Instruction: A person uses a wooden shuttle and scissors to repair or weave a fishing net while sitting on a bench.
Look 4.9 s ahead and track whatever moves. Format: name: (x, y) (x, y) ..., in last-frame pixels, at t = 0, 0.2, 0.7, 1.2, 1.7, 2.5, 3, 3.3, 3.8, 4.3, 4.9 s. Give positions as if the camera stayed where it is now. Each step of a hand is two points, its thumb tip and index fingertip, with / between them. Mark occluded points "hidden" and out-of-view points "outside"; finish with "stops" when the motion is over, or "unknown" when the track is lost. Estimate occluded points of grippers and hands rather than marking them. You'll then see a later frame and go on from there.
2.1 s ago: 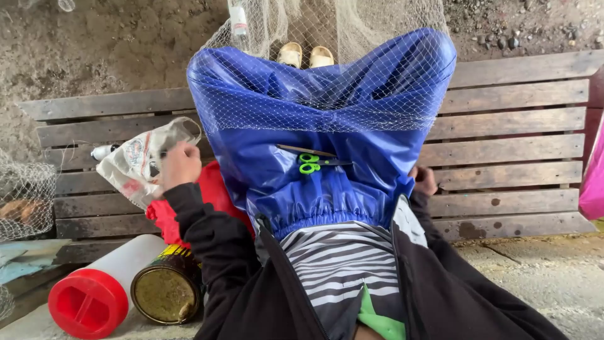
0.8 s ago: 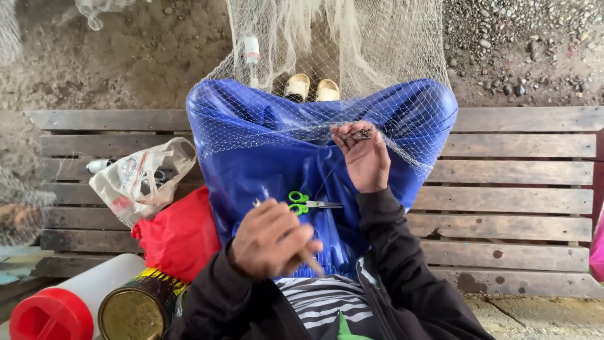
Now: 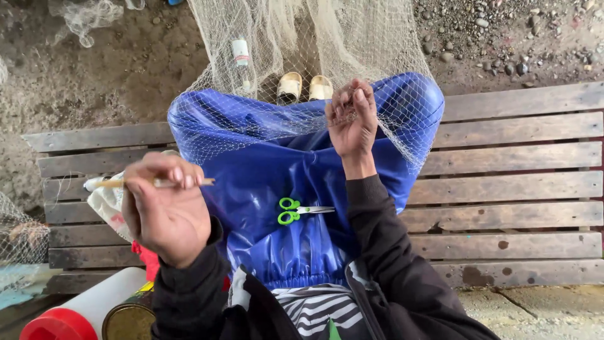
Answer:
wooden netting shuttle: (156, 182) (209, 143) (305, 72) (307, 75) (324, 91) (314, 87) (331, 97) (329, 95) (339, 108) (310, 126) (259, 158)
white fishing net: (311, 76) (310, 76) (309, 76) (315, 76) (314, 74) (317, 75) (312, 74) (312, 74) (311, 76) (311, 79) (313, 90)
left hand: (134, 183)/(170, 174) (230, 132)/(243, 116) (336, 69)/(320, 74) (338, 76)/(323, 76) (349, 98)/(342, 90) (343, 91)/(337, 85) (362, 107)/(364, 83) (354, 101)/(358, 80) (366, 112)/(358, 111) (309, 134)/(322, 122) (301, 150)/(314, 149)
right hand: (356, 93)/(355, 84) (352, 100)/(351, 92) (354, 104)/(351, 89) (364, 108)/(349, 85) (356, 99)/(349, 98) (398, 113)/(351, 100) (358, 107)/(340, 86) (349, 107)/(346, 101) (342, 108)/(341, 100) (348, 101)/(342, 98) (350, 88)/(345, 90)

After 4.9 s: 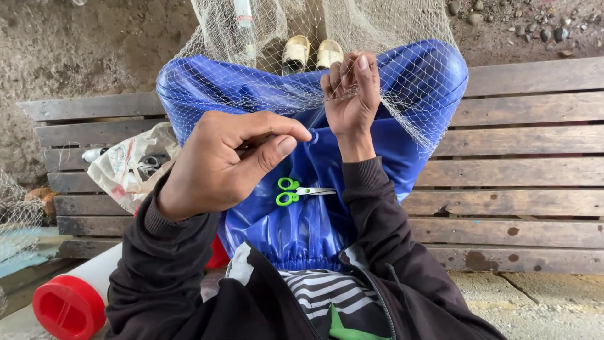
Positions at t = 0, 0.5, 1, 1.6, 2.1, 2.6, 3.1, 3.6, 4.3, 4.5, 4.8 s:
wooden netting shuttle: (247, 146) (225, 130) (220, 122) (291, 94) (340, 74) (340, 77) (344, 74) (342, 84) (344, 81) (344, 77) (344, 65)
white fishing net: (319, 59) (331, 59) (335, 62) (328, 62) (333, 61) (328, 60) (331, 59) (330, 58) (326, 56) (320, 54) (312, 54)
left hand: (293, 141)/(311, 138) (266, 127)/(280, 124) (228, 95)/(247, 94) (323, 100)/(330, 86) (325, 82)/(333, 74) (327, 89)/(336, 72) (343, 80)/(337, 76) (333, 103)/(345, 71) (339, 98)/(345, 67) (338, 95)/(341, 63) (346, 77)/(340, 42)
right hand: (359, 59)/(353, 61) (366, 62)/(358, 66) (364, 63)/(358, 63) (360, 69)/(359, 65) (357, 71)/(356, 68) (354, 71)/(354, 69) (354, 72)/(353, 71) (355, 73)/(354, 69) (352, 72)/(351, 67) stops

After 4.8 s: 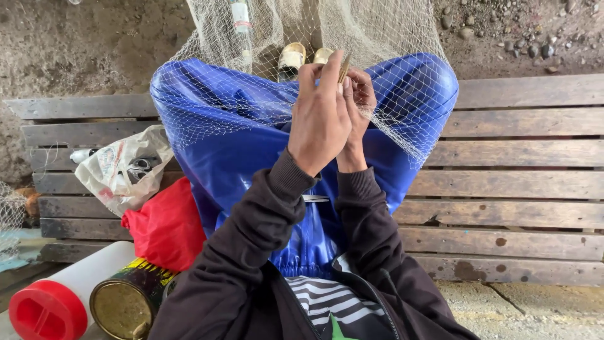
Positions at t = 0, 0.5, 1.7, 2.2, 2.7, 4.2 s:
wooden netting shuttle: (342, 74) (334, 75) hidden (125, 204) hidden (275, 166)
white fishing net: (310, 61) (309, 47) (370, 59) (327, 58) (317, 59) (304, 61)
left hand: (342, 85)/(338, 51) (345, 69)/(348, 65) (384, 14)/(389, 2) (103, 224)/(110, 204) (259, 97)/(282, 83) (274, 154)/(277, 127)
right hand: (347, 81)/(345, 74) (343, 79)/(341, 73) (346, 85)/(347, 91) (351, 87)/(344, 85) (353, 69)/(344, 72) (351, 80)/(345, 61)

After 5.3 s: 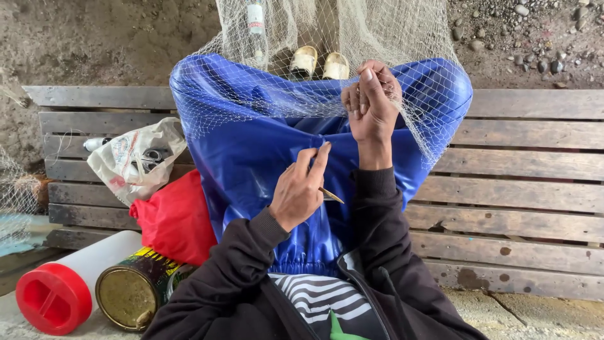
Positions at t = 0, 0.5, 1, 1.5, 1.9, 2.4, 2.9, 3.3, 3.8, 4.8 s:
wooden netting shuttle: (323, 191) (322, 191) (268, 223) (159, 176) (285, 103) (336, 58) (373, 57) (398, 50) (455, 90) (354, 69)
white fishing net: (326, 64) (326, 63) (323, 64) (320, 70) (328, 63) (338, 63) (330, 58) (343, 55) (345, 43) (353, 56)
left hand: (309, 170)/(326, 143) (315, 172)/(327, 145) (280, 179)/(281, 148) (168, 150)/(184, 120) (292, 115)/(295, 87) (352, 57)/(336, 60) (367, 74)/(372, 60) (363, 100)/(368, 70) (432, 85)/(452, 76) (354, 63)/(354, 70)
right hand: (365, 71)/(359, 75) (388, 75)/(358, 75) (375, 63)/(369, 67) (376, 60)/(372, 65) (376, 63)/(368, 67) (376, 63)/(369, 69) (375, 66)/(372, 84) (377, 66)/(374, 68) (370, 71)/(379, 98) (375, 62)/(371, 67)

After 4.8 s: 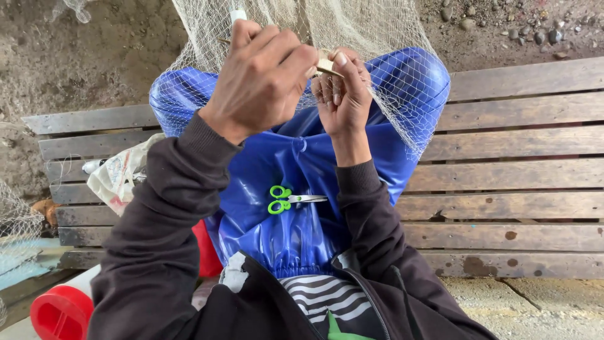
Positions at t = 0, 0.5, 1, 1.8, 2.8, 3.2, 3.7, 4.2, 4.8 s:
wooden netting shuttle: (307, 66) (354, 139) (322, 168) (291, 196) (263, 200) (251, 202) (270, 204) (284, 209) (284, 204)
white fishing net: (311, 52) (297, 61) (297, 58) (291, 70) (288, 69) (289, 64) stops
left hand: (305, 60)/(308, 67) (360, 133)/(360, 136) (276, 172)/(278, 144) (302, 189)/(311, 169) (274, 174)/(267, 149) (281, 190)/(282, 169) (294, 194)/(294, 173) (317, 207)/(321, 186) (317, 200)/(315, 177)
right hand: (335, 55)/(332, 61) (334, 60)/(332, 63) (332, 57)/(328, 62) (332, 82)/(317, 87) (328, 69)/(323, 73) (334, 72)/(330, 72) (395, 72)/(361, 49) (338, 71)/(329, 69) (331, 69)/(334, 77)

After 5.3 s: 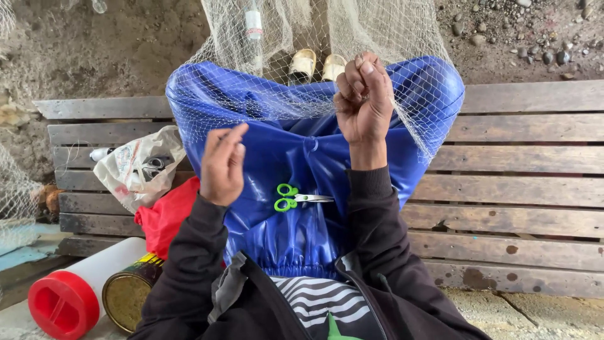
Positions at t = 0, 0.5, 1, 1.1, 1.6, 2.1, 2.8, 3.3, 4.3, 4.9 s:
wooden netting shuttle: (298, 152) (304, 73) (299, 71) (299, 69) (301, 71) (328, 63) (346, 126) (298, 68) (316, 58) (357, 149)
white fishing net: (319, 64) (314, 53) (323, 52) (322, 53) (324, 52) (323, 53) (331, 61) (327, 53) (335, 53) (331, 61)
left hand: (242, 146)/(247, 126) (315, 64)/(328, 60) (315, 66)/(321, 65) (315, 66)/(321, 64) (321, 65)/(325, 61) (352, 64)/(354, 39) (386, 134)/(383, 134) (341, 54)/(341, 65) (353, 63)/(349, 67) (385, 159)/(384, 149)

